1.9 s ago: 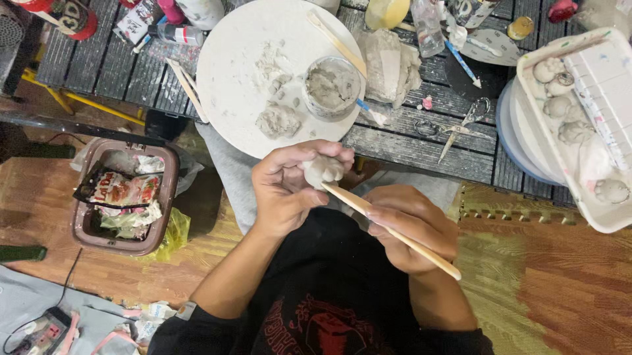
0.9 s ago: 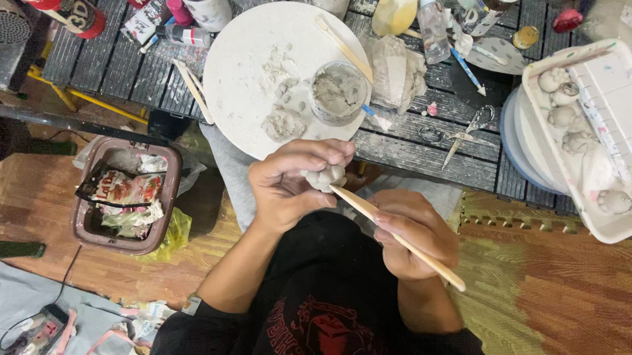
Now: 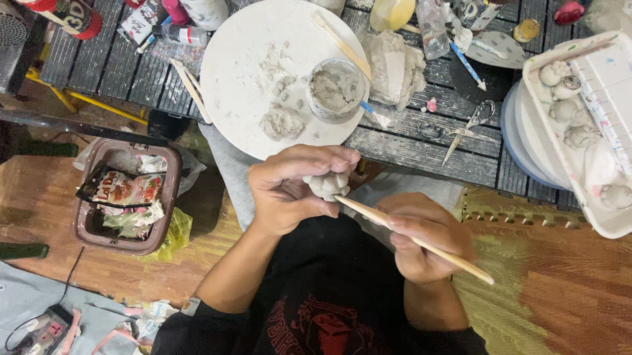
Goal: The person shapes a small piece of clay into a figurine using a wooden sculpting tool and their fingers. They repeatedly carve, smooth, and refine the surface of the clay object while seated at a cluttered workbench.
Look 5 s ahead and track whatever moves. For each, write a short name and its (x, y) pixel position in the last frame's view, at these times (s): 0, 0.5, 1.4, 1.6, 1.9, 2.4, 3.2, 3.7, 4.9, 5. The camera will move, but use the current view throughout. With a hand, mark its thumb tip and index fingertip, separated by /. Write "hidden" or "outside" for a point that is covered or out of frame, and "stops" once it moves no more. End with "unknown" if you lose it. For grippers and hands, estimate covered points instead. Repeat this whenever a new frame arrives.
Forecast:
small gray clay figurine: (328, 184) (326, 184) (335, 179) (334, 178) (333, 177) (337, 184) (336, 186) (338, 188) (351, 178) (352, 183)
wooden sculpting tool: (414, 238) (413, 225) (419, 255) (413, 255) (395, 253) (410, 259) (404, 267) (406, 259) (520, 204) (511, 178)
left hand: (332, 214)/(329, 168) (323, 207)/(322, 168) (336, 201)/(325, 168) (335, 201)/(325, 169) (335, 198)/(323, 169) (339, 203)/(325, 172) (331, 203)/(323, 175) (337, 203)/(325, 175) (334, 153)/(363, 150) (339, 157)/(364, 156)
right hand: (398, 231)/(398, 220) (400, 224)/(397, 210) (390, 238)/(394, 221) (390, 236)/(391, 218) (380, 242)/(384, 224) (392, 247)/(397, 232) (395, 263)/(399, 245) (391, 261)/(390, 244) (489, 208)/(479, 194) (481, 180)/(466, 174)

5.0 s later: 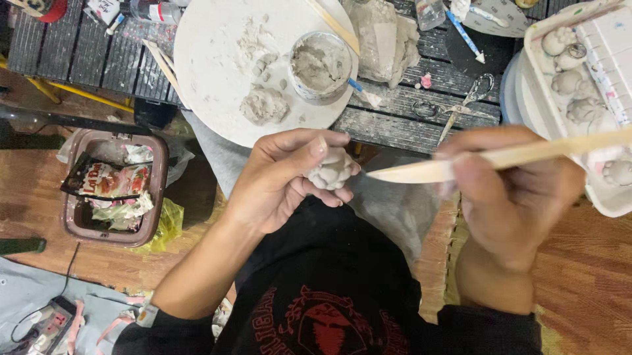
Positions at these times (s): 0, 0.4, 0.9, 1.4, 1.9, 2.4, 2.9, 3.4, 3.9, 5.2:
small gray clay figurine: (331, 169) (330, 169) (329, 165) (330, 166) (336, 172) (336, 177) (338, 177) (338, 184) (342, 211) (349, 225)
wooden sculpting tool: (504, 158) (463, 161) (446, 196) (475, 145) (476, 113) (463, 116) (467, 238) (468, 262) (528, 199) (431, 131)
left hand: (314, 141)/(344, 139) (325, 148)/(343, 140) (327, 150)/(341, 138) (322, 146)/(341, 140) (328, 148)/(360, 150) (333, 153)/(367, 155) (336, 152)/(370, 156) (335, 160)/(370, 166) (331, 197)/(374, 207) (339, 218)/(378, 219)
right hand: (470, 161)/(454, 155) (402, 159)/(405, 153) (380, 192)/(388, 169) (418, 155)/(420, 142) (430, 129)/(420, 128) (417, 136)/(410, 130) (382, 209)/(399, 202) (387, 225)/(407, 204) (437, 221)/(437, 221) (401, 177)/(385, 174)

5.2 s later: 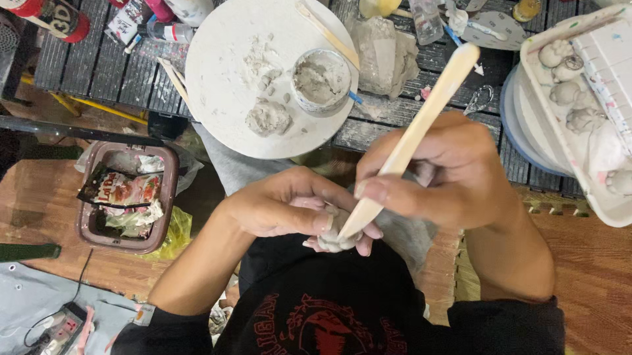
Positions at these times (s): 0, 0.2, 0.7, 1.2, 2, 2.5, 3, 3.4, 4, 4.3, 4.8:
small gray clay figurine: (337, 231) (337, 223) (344, 203) (340, 176) (323, 188) (321, 192) (320, 194) (319, 194) stops
wooden sculpting tool: (409, 142) (432, 136) (457, 143) (495, 133) (439, 237) (434, 241) (436, 247) (443, 246) (437, 260) (437, 257) (450, 243)
left hand: (325, 224)/(366, 226) (327, 216)/(365, 220) (331, 198)/(372, 192) (328, 172)/(359, 149) (325, 225)/(321, 161) (325, 232)/(316, 165) (327, 237)/(315, 170) (326, 234)/(311, 173) (332, 226)/(310, 169) (332, 225)/(309, 173) (327, 223)/(311, 172)
right hand: (381, 185)/(368, 183) (392, 175)/(380, 168) (410, 171)/(398, 164) (439, 151)/(428, 145) (418, 236)/(412, 221) (411, 236)/(411, 218) (410, 244)/(408, 225) (422, 243)/(419, 225) (404, 241)/(406, 226) (385, 235)/(387, 217) (401, 235)/(402, 217)

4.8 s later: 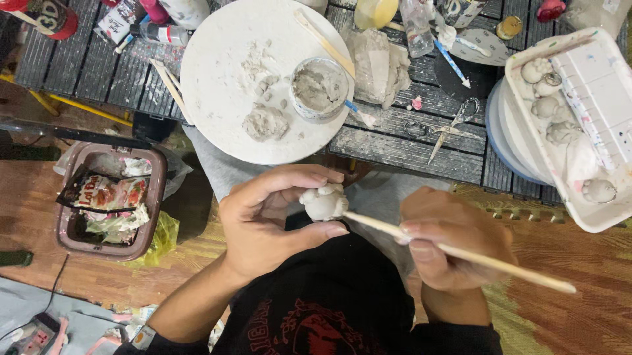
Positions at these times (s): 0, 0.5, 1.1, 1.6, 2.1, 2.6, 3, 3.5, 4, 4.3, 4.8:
small gray clay figurine: (324, 202) (321, 196) (318, 193) (321, 191) (320, 190) (322, 194) (329, 198) (329, 199) (325, 197) (324, 197) (325, 184)
wooden sculpting tool: (458, 252) (449, 235) (448, 224) (434, 234) (441, 210) (436, 216) (438, 216) (462, 216) (450, 229) (445, 239) (444, 211)
left hand: (336, 231)/(322, 181) (334, 220)/(321, 174) (330, 217)/(317, 177) (327, 223)/(317, 172) (325, 219)/(315, 171) (317, 214)/(320, 164) (319, 215)/(328, 177) (324, 225)/(329, 184) (328, 223)/(331, 179) (328, 223)/(331, 179) (319, 203)/(325, 168)
right hand: (409, 243)/(411, 226) (407, 215)/(408, 206) (401, 207)/(401, 196) (393, 220)/(394, 211) (401, 200)/(396, 193) (395, 206)/(394, 197) (386, 213)/(392, 198) (401, 215)/(407, 199) (377, 227)/(388, 208) (365, 233)/(375, 204) (380, 213)/(388, 195)

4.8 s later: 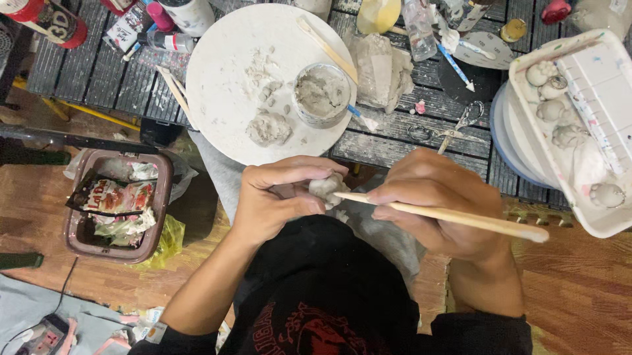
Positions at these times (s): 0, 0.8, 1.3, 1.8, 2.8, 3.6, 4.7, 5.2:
small gray clay figurine: (327, 188) (329, 189) (328, 187) (331, 188) (330, 195) (332, 194) (323, 191) (316, 197)
wooden sculpting tool: (440, 214) (422, 161) (429, 170) (436, 160) (422, 178) (418, 255) (423, 233) (419, 236)
left hand: (321, 206)/(326, 173) (323, 204)/(328, 171) (325, 202)/(328, 168) (318, 193)/(333, 164) (309, 192)/(327, 173) (312, 205)/(329, 176) (328, 214)/(314, 178) (331, 219)/(298, 192)
right hand: (379, 216)/(387, 198) (380, 166)/(379, 160) (377, 175)/(376, 169) (394, 169)/(392, 160) (378, 181)/(379, 175) (376, 238)/(381, 233) (394, 227)/(392, 215) (393, 232)/(387, 215)

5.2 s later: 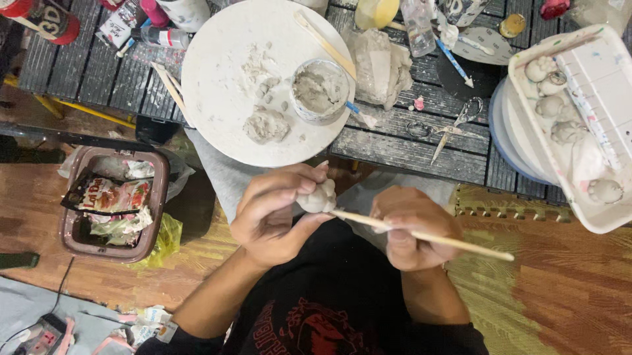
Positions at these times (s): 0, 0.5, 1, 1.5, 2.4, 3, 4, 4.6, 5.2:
small gray clay figurine: (316, 196) (313, 204) (312, 206) (316, 203) (327, 187) (312, 214) (311, 228) (308, 219) (318, 202)
wooden sculpting tool: (422, 235) (426, 224) (415, 250) (413, 238) (438, 206) (437, 236) (399, 288) (378, 267) (388, 253)
left hand: (332, 218)/(298, 192) (328, 222)/(286, 197) (317, 226)/(285, 192) (316, 223)/(292, 180) (320, 206)/(318, 177) (306, 234)/(329, 196) (297, 244)/(316, 211) (299, 237)/(306, 204) (317, 224)/(315, 181)
right hand: (395, 231)/(389, 213) (399, 229)/(393, 217) (386, 245)/(387, 235) (389, 234)/(387, 217) (421, 210)/(422, 195) (421, 248)/(411, 231) (398, 283)/(389, 276) (366, 263)/(365, 246) (382, 255)/(378, 238)

